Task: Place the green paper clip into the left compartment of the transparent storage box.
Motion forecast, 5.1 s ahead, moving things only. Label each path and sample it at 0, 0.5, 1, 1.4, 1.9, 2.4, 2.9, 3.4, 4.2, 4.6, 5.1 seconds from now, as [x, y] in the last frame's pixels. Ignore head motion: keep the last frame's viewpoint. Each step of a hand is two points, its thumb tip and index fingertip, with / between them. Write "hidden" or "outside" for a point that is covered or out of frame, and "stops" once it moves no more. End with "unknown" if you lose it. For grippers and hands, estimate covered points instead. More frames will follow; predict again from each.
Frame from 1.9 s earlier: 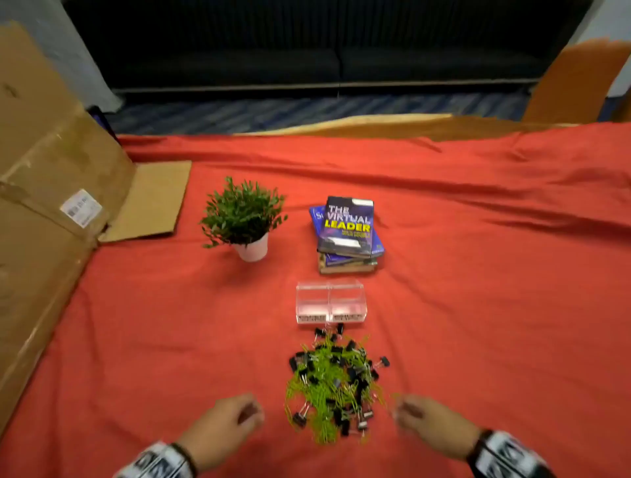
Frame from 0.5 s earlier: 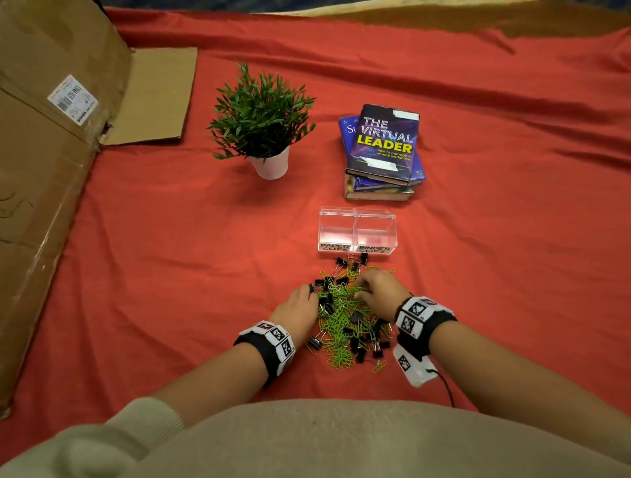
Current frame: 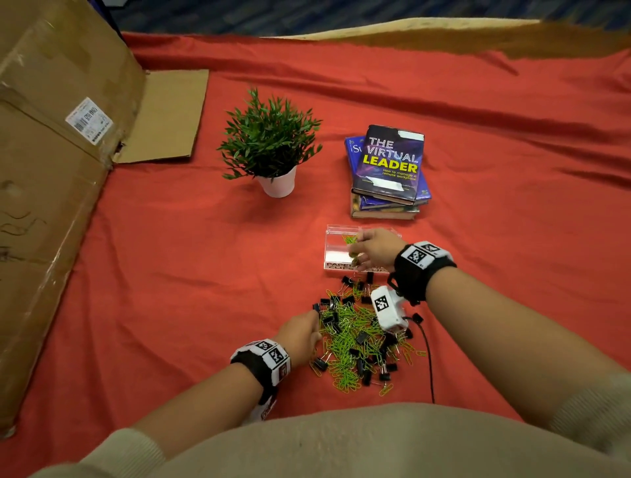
bunch of green paper clips: [351, 241] [347, 271] [366, 253] [338, 256] [338, 256] [338, 256] [338, 256] hidden hidden hidden hidden
left hand: [319, 333]/[317, 332] [331, 278]/[327, 276] [344, 262]/[341, 254] [326, 312]/[334, 298] [310, 304]/[312, 291] [326, 343]/[312, 318] [314, 327]/[318, 318] [312, 324]/[318, 313] [332, 252]/[343, 252] [318, 305]/[325, 303] [331, 340]/[325, 317]
right hand: [347, 250]/[354, 249] [345, 278]/[353, 284] [361, 258]/[362, 267] [348, 250]/[352, 247] [374, 304]/[366, 301] [343, 342]/[343, 318] [359, 321]/[357, 320] [356, 262]/[353, 260] [360, 313]/[353, 303] [334, 331]/[328, 311] [367, 310]/[361, 302]

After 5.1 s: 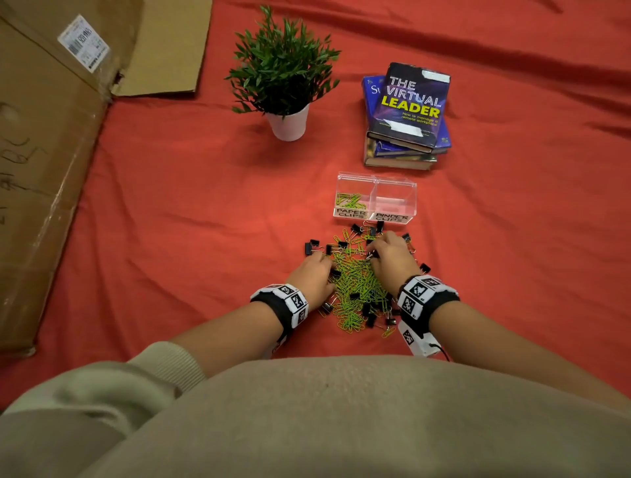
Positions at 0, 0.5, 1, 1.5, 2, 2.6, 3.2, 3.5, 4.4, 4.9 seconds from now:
left hand: [338, 284]/[333, 263] [322, 268]/[327, 267] [336, 277]/[345, 257] [328, 270]/[339, 263] [337, 261]/[336, 258] [351, 200]/[354, 196] [327, 254]/[332, 244] [328, 249]/[325, 247] [321, 244]/[321, 245] [315, 255]/[319, 249]
right hand: [376, 257]/[370, 250] [350, 285]/[346, 257] [358, 264]/[356, 260] [357, 189]/[358, 188] [360, 229]/[353, 230] [358, 270]/[356, 263] [352, 272]/[347, 261] [357, 268]/[352, 266] [344, 222]/[343, 224] [346, 241]/[342, 236]

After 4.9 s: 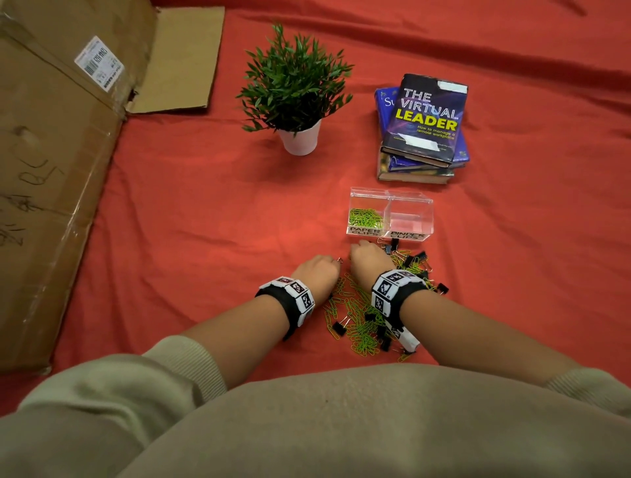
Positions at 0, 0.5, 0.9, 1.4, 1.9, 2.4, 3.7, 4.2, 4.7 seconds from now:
left hand: [327, 274]/[331, 268] [336, 277]/[331, 264] [334, 265]/[341, 259] [342, 279]/[338, 282] [337, 297]/[339, 284] [340, 294]/[336, 282] [369, 215]/[368, 204] [329, 308]/[331, 292] [335, 300]/[336, 299]
right hand: [360, 260]/[355, 253] [382, 268]/[373, 260] [381, 268]/[371, 254] [355, 292]/[352, 279] [359, 309]/[354, 297] [371, 223]/[370, 221] [373, 278]/[366, 282] [355, 307]/[350, 289] [359, 309]/[353, 299]

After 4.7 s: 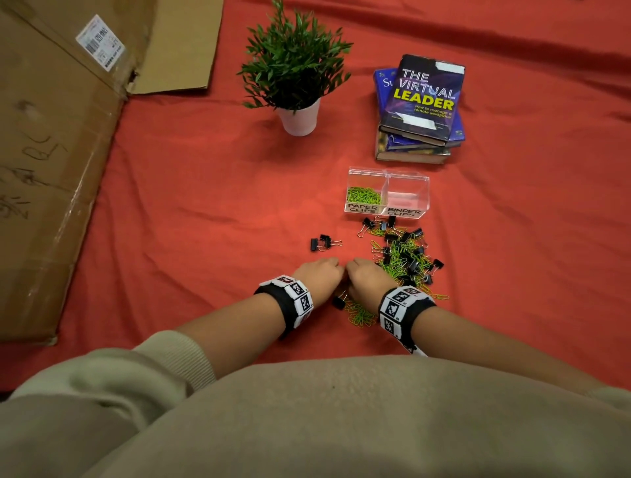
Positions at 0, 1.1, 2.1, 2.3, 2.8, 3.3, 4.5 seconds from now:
black binder clip: [338, 303] [338, 303] [338, 303] [338, 303] [338, 303] [336, 297] [352, 247]
left hand: [333, 273]/[334, 273] [332, 253]/[327, 268] [323, 282]/[317, 272] [322, 272]/[318, 268] [317, 262]/[328, 266] [322, 284]/[319, 278] [355, 295]/[351, 287]
right hand: [356, 282]/[351, 273] [352, 262]/[355, 275] [348, 282]/[345, 270] [347, 281]/[348, 270] [358, 261]/[352, 260] [335, 303]/[333, 293] [372, 284]/[367, 278]

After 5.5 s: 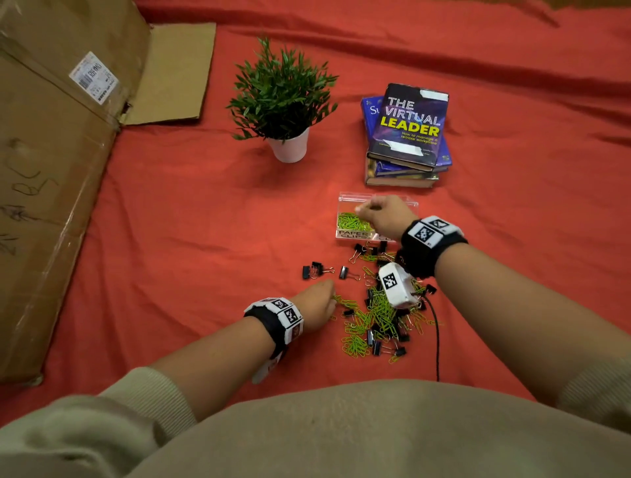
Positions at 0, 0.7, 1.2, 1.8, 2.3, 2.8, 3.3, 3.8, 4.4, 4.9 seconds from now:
black binder clip: [348, 312] [348, 312] [348, 312] [348, 312] [345, 307] [341, 301] [336, 293] stops
left hand: [334, 298]/[330, 296] [348, 211]/[349, 209] [351, 234]/[355, 229] [328, 314]/[325, 307] [346, 318]/[347, 310] [341, 304]/[336, 297] [359, 333]/[346, 305] [348, 319]/[345, 308] [340, 316]/[341, 312] [343, 250]/[350, 245]
right hand: [355, 208]/[358, 217] [378, 237]/[367, 240] [359, 300]/[349, 291] [350, 308]/[349, 304] [382, 280]/[379, 284] [376, 337]/[372, 329] [363, 324]/[364, 307] [364, 320]/[367, 315] [361, 211]/[366, 220] [371, 240]/[365, 240]

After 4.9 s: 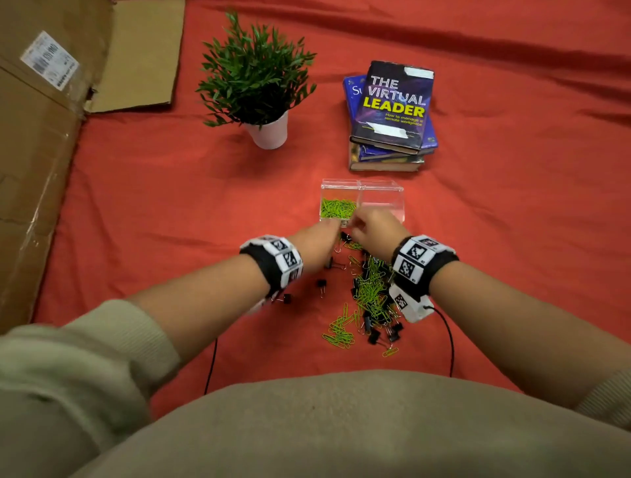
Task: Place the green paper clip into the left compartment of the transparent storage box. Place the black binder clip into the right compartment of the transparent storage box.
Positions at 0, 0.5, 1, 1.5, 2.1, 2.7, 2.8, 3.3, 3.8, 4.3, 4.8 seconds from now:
bunch of green paper clips: hidden hidden [353, 299] [371, 306] [362, 300] [353, 294] [364, 291] hidden hidden hidden hidden
left hand: [327, 240]/[335, 235] [335, 216]/[343, 204] [344, 340]/[338, 310] [337, 328]/[336, 317] [320, 307]/[327, 298] [331, 296]/[325, 303] [332, 313]/[328, 310] [328, 317]/[325, 314] [342, 214]/[344, 212] [337, 212]/[342, 207] [360, 282]/[377, 270]
right hand: [355, 230]/[350, 229] [355, 323]/[354, 321] [359, 294]/[355, 294] [376, 298]/[363, 306] [342, 320]/[342, 307] [358, 292]/[350, 296] [367, 292]/[357, 296] [358, 308]/[363, 307] [354, 281]/[360, 289] [355, 188]/[356, 196] [373, 213]/[360, 212]

